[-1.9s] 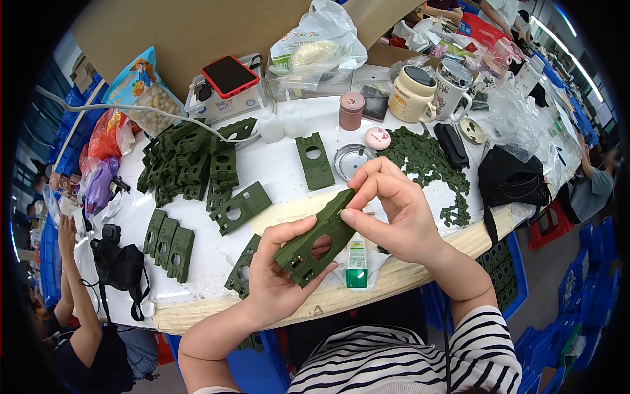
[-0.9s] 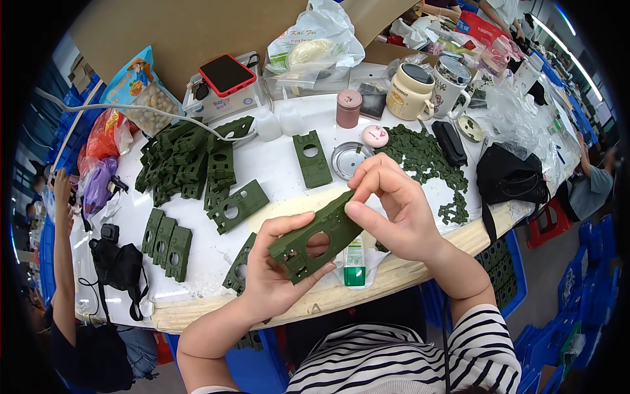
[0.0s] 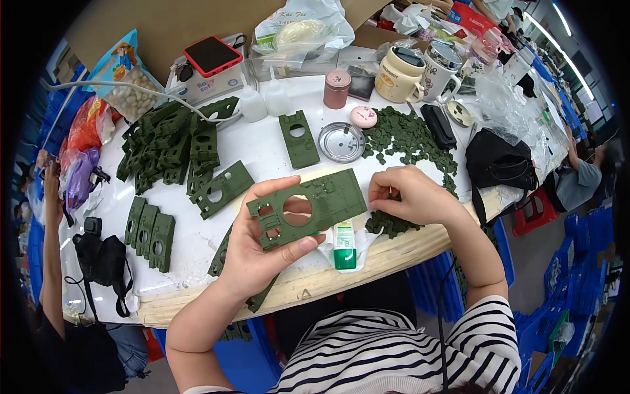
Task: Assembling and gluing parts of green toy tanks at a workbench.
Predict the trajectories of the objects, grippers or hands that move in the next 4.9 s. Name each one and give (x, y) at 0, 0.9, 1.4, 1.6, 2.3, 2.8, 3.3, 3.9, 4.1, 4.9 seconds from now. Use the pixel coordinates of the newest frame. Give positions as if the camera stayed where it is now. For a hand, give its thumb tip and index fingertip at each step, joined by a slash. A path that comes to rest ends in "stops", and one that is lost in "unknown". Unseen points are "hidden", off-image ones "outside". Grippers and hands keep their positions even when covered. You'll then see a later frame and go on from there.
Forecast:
green toy tank hull: (306, 208) (323, 224) (326, 227) (326, 227) (322, 229) (320, 229) (319, 230) (318, 231) (320, 231) (303, 242)
small green hatch piece: hidden (346, 197) (336, 206) (332, 208) (318, 216) (310, 215) (308, 216) hidden hidden hidden
left hand: (315, 244)/(293, 177) (314, 236)/(306, 177) (316, 237)/(308, 177) (319, 240)/(310, 177) (324, 245)/(309, 177) (323, 246)/(311, 178) (322, 247)/(310, 178) (323, 246)/(310, 176) (325, 248)/(311, 176) (311, 233)/(320, 197)
right hand: (377, 211)/(380, 203) (356, 203)/(348, 194) (345, 211)/(340, 204) (344, 211)/(338, 202) (333, 223)/(335, 215) (325, 225)/(329, 218) (323, 225)/(327, 217) (322, 223)/(328, 212) (323, 223)/(329, 212) (348, 265)/(337, 204)

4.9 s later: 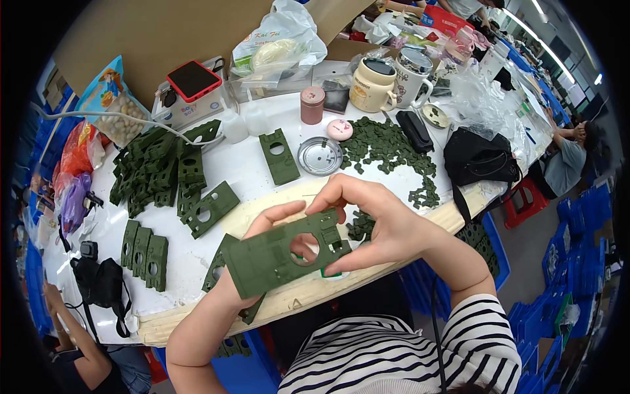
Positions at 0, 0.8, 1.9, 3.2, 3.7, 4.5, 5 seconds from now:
green toy tank hull: (286, 252) (284, 245) (276, 227) stops
small green hatch piece: hidden (411, 194) (328, 239) (316, 237) (318, 241) stops
left hand: (293, 244)/(300, 210) (309, 272)/(299, 210) (297, 248)/(282, 195) (296, 248)/(283, 196) (299, 250)/(285, 198) (301, 252)/(286, 200) unknown
right hand: (330, 270)/(314, 215) (415, 197)/(417, 190) (341, 240)/(343, 233) (328, 242)/(332, 234) (330, 246)/(336, 236) stops

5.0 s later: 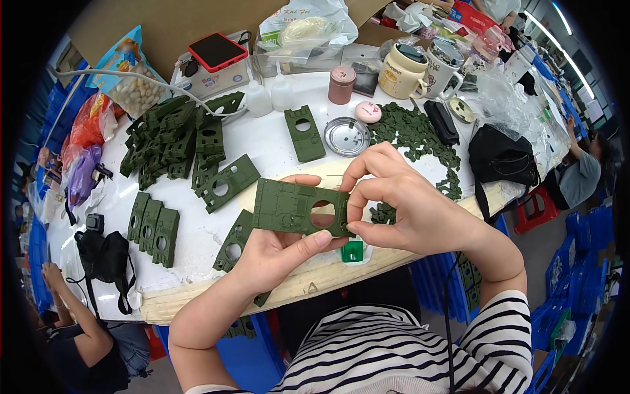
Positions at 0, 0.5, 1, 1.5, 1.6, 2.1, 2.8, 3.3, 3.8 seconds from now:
green toy tank hull: (304, 208) (305, 209) (306, 210) (308, 213) (307, 214) (309, 215) (310, 214) (333, 199) (182, 257)
right hand: (360, 232)/(365, 223) (361, 229)/(366, 219) (362, 232)/(368, 223) (362, 230)/(370, 214) (360, 230)/(369, 214) (358, 229)/(366, 210) (360, 228)/(369, 208) (373, 224)/(360, 214) (386, 230)/(378, 222)

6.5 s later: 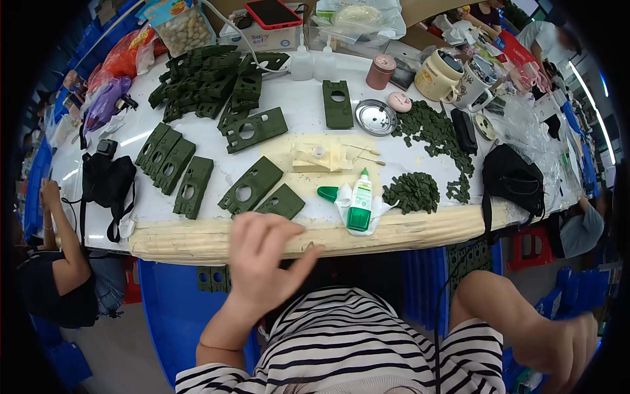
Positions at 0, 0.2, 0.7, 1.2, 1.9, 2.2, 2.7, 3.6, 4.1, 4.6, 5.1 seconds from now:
green toy tank hull: (279, 208) (273, 215) (285, 211) (367, 134) (366, 132) (378, 108) (373, 121) (335, 95) (348, 111) (342, 112) (348, 127)
small green hatch piece: hidden hidden hidden hidden hidden hidden hidden (398, 96) (390, 126) (384, 128) (380, 139)
left hand: (318, 251)/(303, 237) (277, 232)/(254, 212) (272, 236)/(257, 205) (337, 165)/(341, 123) (317, 155)/(319, 108) (345, 158)/(284, 43) (339, 164)/(298, 83) (325, 139)/(313, 85) (343, 168)/(334, 112) (340, 164)/(323, 112) (349, 183)/(331, 131)

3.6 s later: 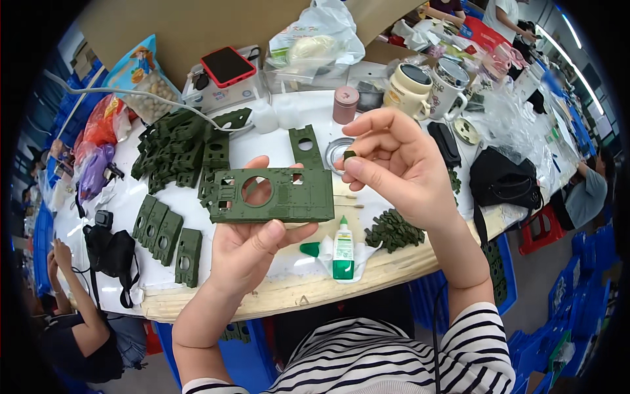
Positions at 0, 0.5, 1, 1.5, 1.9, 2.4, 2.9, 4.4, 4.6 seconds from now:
green toy tank hull: (272, 195) (296, 210) (290, 209) (300, 222) (301, 225) (301, 228) (300, 232) (308, 220) (311, 222)
small green hatch piece: (349, 156) (351, 183) (345, 188) (343, 199) (338, 201) (332, 204) (331, 205) hidden hidden
left hand: (282, 223)/(265, 159) (310, 239)/(293, 179) (307, 234)/(283, 182) (321, 248)/(293, 202) (323, 248)/(296, 205) (324, 250)/(299, 206) (325, 250)/(299, 209) (321, 247)/(304, 193) (323, 250)/(310, 193)
right hand: (355, 164)/(347, 144) (356, 188)/(347, 173) (352, 187)/(344, 182) (347, 204)/(346, 200) (343, 208)/(344, 203) (337, 212)/(338, 208) (337, 214)/(341, 210) (378, 220)/(384, 215) (377, 215)/(382, 209)

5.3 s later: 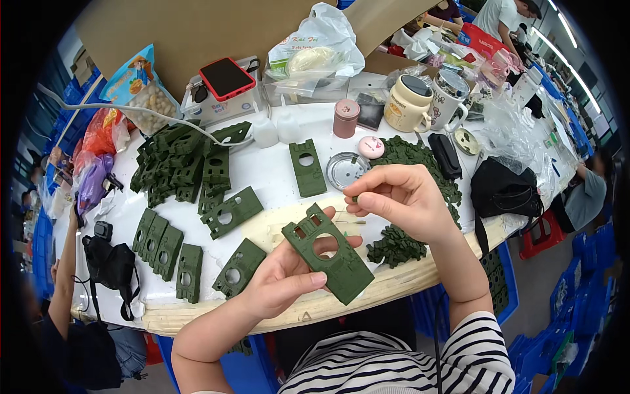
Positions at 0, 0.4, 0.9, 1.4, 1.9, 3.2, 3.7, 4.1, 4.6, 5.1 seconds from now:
green toy tank hull: (328, 253) (329, 255) (326, 252) (321, 251) (322, 253) (337, 277) (341, 274) (342, 278) (342, 278) (340, 304)
small green hatch piece: (355, 199) (353, 205) (331, 232) (316, 239) (310, 242) hidden hidden hidden hidden hidden
left hand: (326, 274)/(333, 211) (329, 278)/(333, 212) (330, 279)/(322, 210) (331, 276)/(324, 212) (330, 277)/(330, 219) (330, 296)/(356, 236) (336, 294)/(354, 250) (337, 298)/(356, 253) (334, 299)/(354, 255) (319, 321)/(357, 290)
right hand: (361, 199)/(350, 192) (362, 207)/(350, 196) (343, 235)/(334, 223) (327, 246)/(332, 238) (320, 249)/(326, 244) (356, 263)/(334, 212) (340, 258)/(320, 220) (339, 261)/(319, 228) (341, 262)/(321, 229) (362, 304)/(322, 251)

